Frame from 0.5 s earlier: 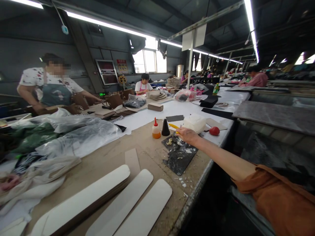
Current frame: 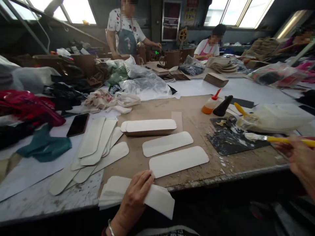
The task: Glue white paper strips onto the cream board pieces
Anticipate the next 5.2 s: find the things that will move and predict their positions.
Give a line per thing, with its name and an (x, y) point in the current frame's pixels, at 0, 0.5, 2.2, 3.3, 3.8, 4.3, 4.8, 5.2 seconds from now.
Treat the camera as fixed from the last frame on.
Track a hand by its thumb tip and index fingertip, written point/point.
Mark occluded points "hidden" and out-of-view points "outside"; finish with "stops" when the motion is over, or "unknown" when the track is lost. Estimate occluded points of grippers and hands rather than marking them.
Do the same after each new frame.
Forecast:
yellow-handled glue brush: (281, 140) (169, 165) (189, 168) (207, 179) (191, 198) (184, 191) (178, 182) (178, 191)
bunch of white paper strips: (137, 195) (133, 195) (135, 200) (155, 193) (162, 199) (154, 198) (148, 193) (143, 194)
white paper strip: hidden hidden hidden hidden hidden hidden (155, 189) (154, 196)
left hand: (148, 185)/(155, 176) (146, 188)/(154, 178) (144, 191)/(154, 181) (171, 188)/(171, 190) (184, 197)/(183, 194) (167, 188)/(175, 197) (160, 186)/(168, 180) (159, 185)/(161, 176)
right hand: (278, 134)/(279, 138) (171, 161)/(173, 160) (185, 168)/(182, 165) (203, 166)/(194, 173) (170, 191)/(174, 187) (166, 179)/(171, 183) (159, 174)/(167, 179) (157, 179)/(164, 182)

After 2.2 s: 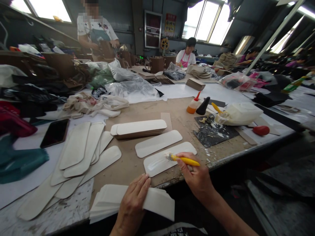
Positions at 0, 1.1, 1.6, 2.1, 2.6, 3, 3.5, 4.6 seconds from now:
yellow-handled glue brush: (182, 159) (197, 165) (187, 183) (180, 179) (174, 173) (175, 180) (187, 186) (162, 153)
bunch of white paper strips: (133, 202) (154, 188) (162, 191) (154, 192) (147, 189) (142, 191) (158, 198) (143, 191)
white paper strip: hidden hidden hidden hidden (153, 184) (153, 191) (175, 198) (171, 162)
left hand: (141, 192)/(150, 180) (169, 178)/(168, 183) (180, 183)/(179, 183) (165, 179)/(172, 188) (159, 179)/(164, 175) (157, 179)/(157, 172) (180, 202)/(175, 202) (141, 187)/(150, 172)
right hand: (178, 160)/(175, 158) (193, 154)/(186, 163) (169, 180)/(171, 178) (163, 171)/(167, 176) (156, 169)/(163, 173) (155, 173)/(161, 176) (171, 173)/(175, 178) (155, 159)/(158, 159)

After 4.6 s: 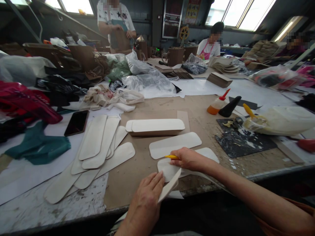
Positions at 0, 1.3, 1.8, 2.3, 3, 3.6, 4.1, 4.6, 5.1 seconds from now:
yellow-handled glue brush: (180, 158) (218, 154) (221, 154) (227, 162) (225, 155) (221, 155) stops
bunch of white paper strips: (157, 197) hidden hidden (168, 202) (164, 201) (162, 201) (163, 201) (164, 200) (161, 201)
right hand: (172, 163)/(174, 164) (208, 154)/(210, 154) (209, 153)/(213, 153) (221, 159)/(215, 157) (211, 154)/(217, 155) (210, 154)/(214, 154) stops

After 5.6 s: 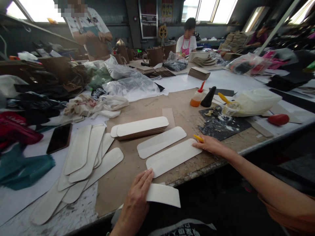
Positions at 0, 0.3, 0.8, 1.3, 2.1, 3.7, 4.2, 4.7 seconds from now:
yellow-handled glue brush: (204, 142) (206, 141) (212, 149) (206, 152) (179, 152) (209, 156) (207, 161) (220, 145)
bunch of white paper strips: (153, 194) (148, 190) (133, 191) (123, 206) (70, 225) hidden hidden (149, 206)
cream rounded board piece: (174, 157) (174, 157) (173, 161) (166, 164) (75, 151) stops
cream rounded board piece: (162, 142) (162, 142) (162, 142) (162, 142) (162, 142) (162, 142) (174, 153) (169, 159)
white paper strip: (174, 157) (174, 157) (173, 162) (165, 165) (75, 151) stops
left hand: (141, 191)/(153, 173) (142, 187)/(149, 173) (139, 172)/(143, 170) (131, 180)/(133, 178) (73, 190)/(84, 187) unknown
right hand: (193, 144)/(198, 144) (196, 140)/(197, 143) (197, 142)/(201, 146) (186, 145)/(195, 145) (160, 139)/(169, 147) (194, 143)/(195, 149) (194, 151)/(194, 151) (219, 126)/(211, 139)

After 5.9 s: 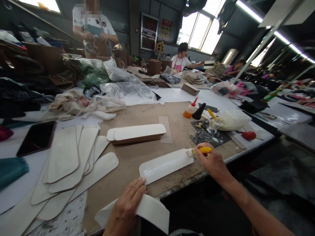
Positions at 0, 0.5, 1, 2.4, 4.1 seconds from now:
yellow-handled glue brush: (198, 151) (177, 172) (173, 174) (190, 157) (188, 181)
bunch of white paper strips: (138, 207) (144, 209) (141, 210) (139, 210) (175, 220)
left hand: (141, 195)/(147, 187) (142, 200)/(147, 189) (142, 198)/(148, 188) (141, 197)/(148, 188) (177, 226)/(178, 225)
right hand: (196, 148)/(197, 151) (175, 172)/(172, 172) (173, 171)/(169, 172) (187, 154)/(187, 156) (175, 170)/(177, 175)

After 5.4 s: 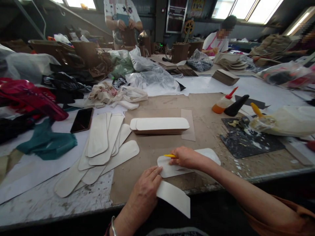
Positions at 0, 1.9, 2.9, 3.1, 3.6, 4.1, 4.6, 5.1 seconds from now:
yellow-handled glue brush: (178, 157) (228, 157) (241, 169) (243, 170) (243, 178) (243, 178) (229, 174) (210, 163)
bunch of white paper strips: (163, 193) hidden (138, 194) (140, 197) (137, 189) (138, 188) (130, 194) (106, 203)
cream rounded board piece: (189, 163) (185, 164) (191, 162) (193, 161) (188, 173) (190, 174) (182, 170) (159, 166)
white paper strip: (188, 166) (183, 164) (190, 163) (192, 162) (184, 171) (185, 172) (182, 169) (161, 164)
right hand: (170, 164)/(171, 163) (220, 154)/(219, 154) (224, 154)/(225, 158) (225, 154)/(225, 159) (227, 158)/(226, 165) (223, 159)/(228, 169) (213, 156)/(220, 168) (193, 148)/(200, 160)

